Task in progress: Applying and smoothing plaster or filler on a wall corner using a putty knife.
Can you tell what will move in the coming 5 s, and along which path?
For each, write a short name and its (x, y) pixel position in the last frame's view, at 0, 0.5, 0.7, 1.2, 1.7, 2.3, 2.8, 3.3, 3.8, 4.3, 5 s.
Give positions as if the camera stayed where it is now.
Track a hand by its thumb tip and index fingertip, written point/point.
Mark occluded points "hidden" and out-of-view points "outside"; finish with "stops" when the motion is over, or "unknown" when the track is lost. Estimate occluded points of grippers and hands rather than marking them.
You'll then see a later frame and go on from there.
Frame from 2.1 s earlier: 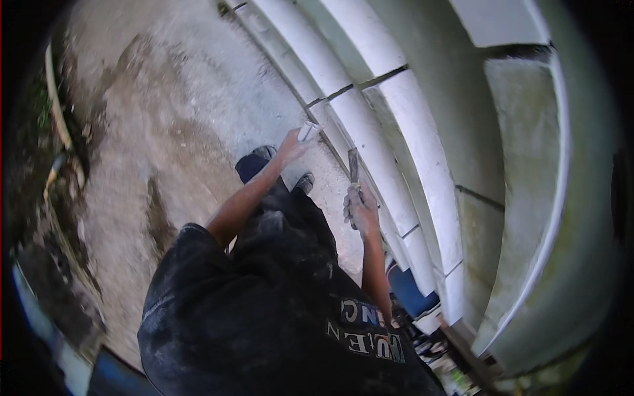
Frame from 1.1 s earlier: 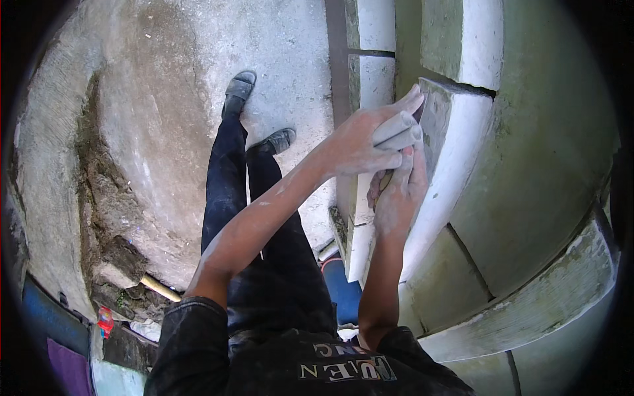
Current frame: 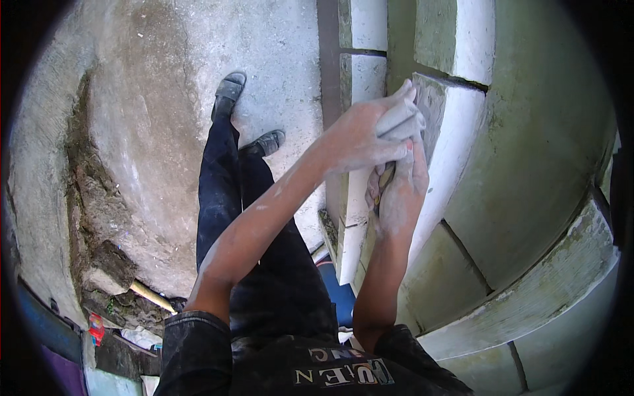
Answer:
rolled gray sandpaper: (401, 121) (400, 105) (404, 118) (414, 105) (409, 128) (407, 135) (406, 106) (410, 124) (413, 121) (411, 136) (395, 101)
putty knife with black and yellow handle: (389, 170) (390, 156) (391, 170) (401, 161) (393, 181) (392, 187) (389, 166) (396, 182) (395, 183) (393, 194) (390, 196)
left hand: (405, 147)/(410, 114) (405, 137)/(406, 91) (406, 149)/(410, 100) (418, 143)/(421, 98) (413, 150)/(412, 92) (412, 154)/(419, 121) (408, 140)/(410, 109) (421, 147)/(419, 120) (414, 155)/(428, 102) (409, 162)/(427, 114) (400, 118)/(417, 88)
right hand: (410, 139)/(401, 121) (408, 133)/(398, 117) (413, 142)/(405, 123) (426, 134)/(399, 120) (420, 148)/(397, 137) (418, 158)/(403, 139) (409, 140)/(383, 128) (422, 151)/(400, 148) (427, 152)/(402, 136) (429, 161)/(401, 159) (396, 204)/(379, 205)

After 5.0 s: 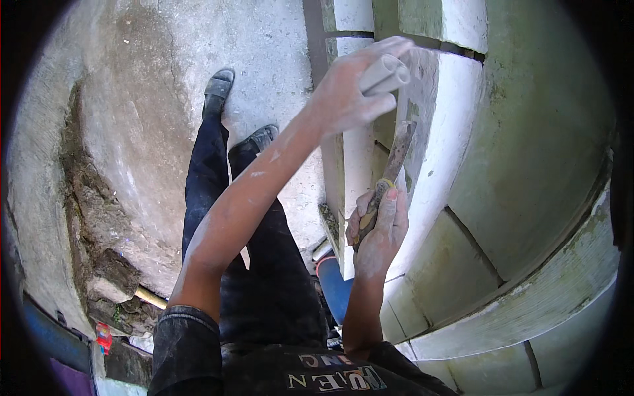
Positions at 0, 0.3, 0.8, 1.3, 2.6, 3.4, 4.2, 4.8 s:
rolled gray sandpaper: (384, 76) (383, 89) (327, 133) (125, 94) hidden (463, 169) (505, 87) (505, 79)
putty knife with black and yellow handle: (386, 182) (385, 181) (388, 185) (334, 267) (275, 84) (386, 57) (397, 79) (396, 59)
left hand: (391, 95)/(407, 61) (391, 106)/(401, 71) (330, 145)/(339, 125) (144, 103)/(138, 90) unknown
right hand: (394, 190)/(374, 193) (393, 189)/(371, 191) (389, 195)/(371, 191) (330, 269)/(333, 266) (278, 74)/(273, 72) (388, 35)/(389, 76) (393, 58)/(395, 96) (397, 38)/(396, 80)

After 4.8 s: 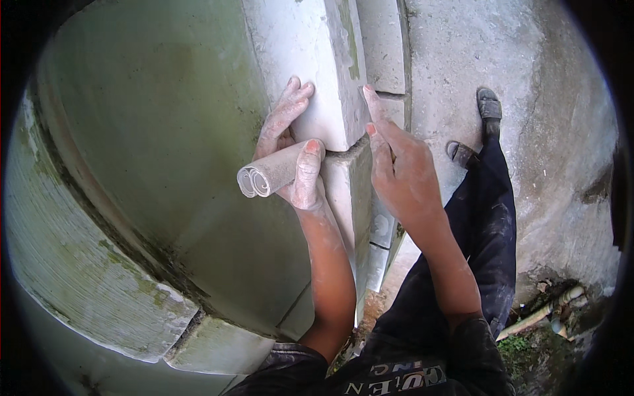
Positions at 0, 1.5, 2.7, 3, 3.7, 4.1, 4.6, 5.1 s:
rolled gray sandpaper: (277, 169) (276, 164) (274, 167) (276, 166) (276, 163) (277, 161) (279, 160) (280, 156)
putty knife with black and yellow handle: (373, 117) (364, 100) (363, 111) (365, 112) (365, 96) (366, 109) (367, 106) hidden
right hand: (376, 140)/(369, 92) (376, 122)/(365, 74) (367, 128)/(366, 81) (373, 133)/(363, 91) (367, 117)/(373, 70) (370, 132)/(367, 93) (370, 129)/(372, 83) (369, 123)/(373, 74)

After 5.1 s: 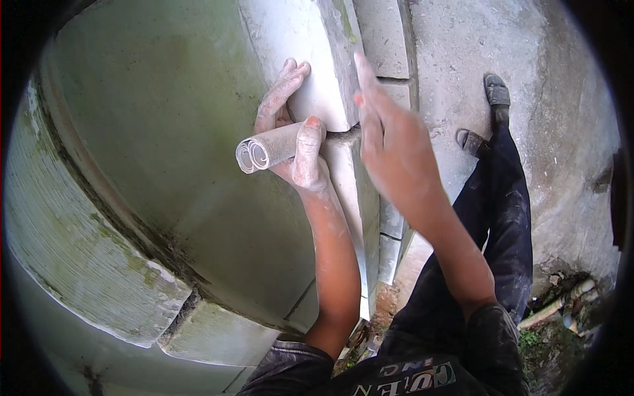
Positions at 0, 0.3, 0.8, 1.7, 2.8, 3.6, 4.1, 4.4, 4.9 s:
rolled gray sandpaper: (275, 147) (275, 153) (271, 163) (278, 160) (280, 156) (280, 163) stops
putty knife with black and yellow handle: hidden hidden hidden hidden (363, 62) (357, 84) (357, 76) (356, 71) (356, 63)
left hand: (316, 125)/(290, 76) (313, 132)/(290, 86) (308, 137)/(287, 96) (315, 129)/(291, 99) (318, 124)/(294, 91) (314, 138)/(291, 98) stops
right hand: (364, 110)/(366, 61) (363, 119)/(355, 71) (354, 105)/(353, 56) (363, 104)/(355, 47) (369, 89)/(360, 32) (375, 111)/(358, 62) (373, 89)/(357, 42) stops

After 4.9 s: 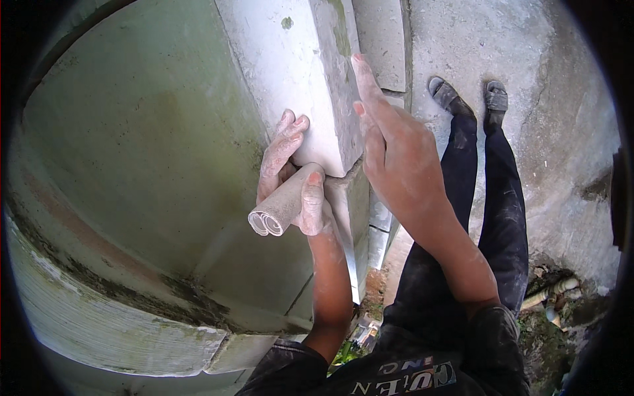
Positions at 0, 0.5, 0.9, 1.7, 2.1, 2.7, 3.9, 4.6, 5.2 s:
putty knife with black and yellow handle: (360, 93) (362, 98) (357, 60) (360, 94) (381, 109) (396, 96) (383, 82) (380, 87) (379, 104)
right hand: (375, 124)/(364, 70) (369, 119)/(364, 65) (373, 93)/(359, 42) (375, 123)/(361, 68) (378, 112)/(370, 58) (399, 109)/(392, 71) (385, 98)/(375, 56) (385, 106)/(374, 63) (386, 121)/(376, 79)

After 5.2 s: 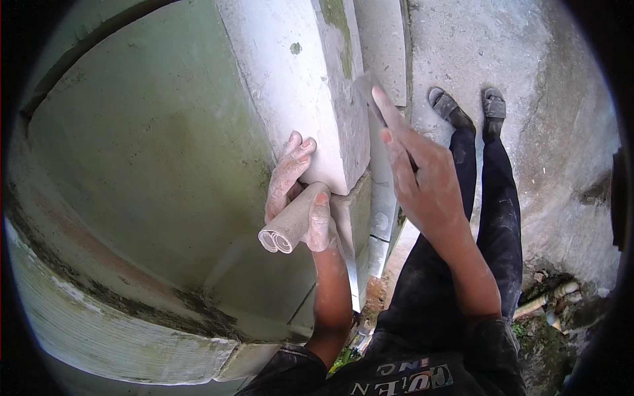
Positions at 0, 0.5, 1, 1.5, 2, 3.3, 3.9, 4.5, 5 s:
putty knife with black and yellow handle: (384, 123) (384, 128) (381, 106) (384, 120) (381, 118) (372, 130) (368, 131) (365, 97) (365, 100)
right hand: (390, 139)/(382, 98) (391, 144)/(381, 101) (385, 129)/(380, 80) (397, 136)/(382, 90) (389, 139)/(376, 96) (370, 145)/(369, 92) (365, 141)/(362, 95) (362, 115)/(361, 68) (363, 117)/(363, 67)

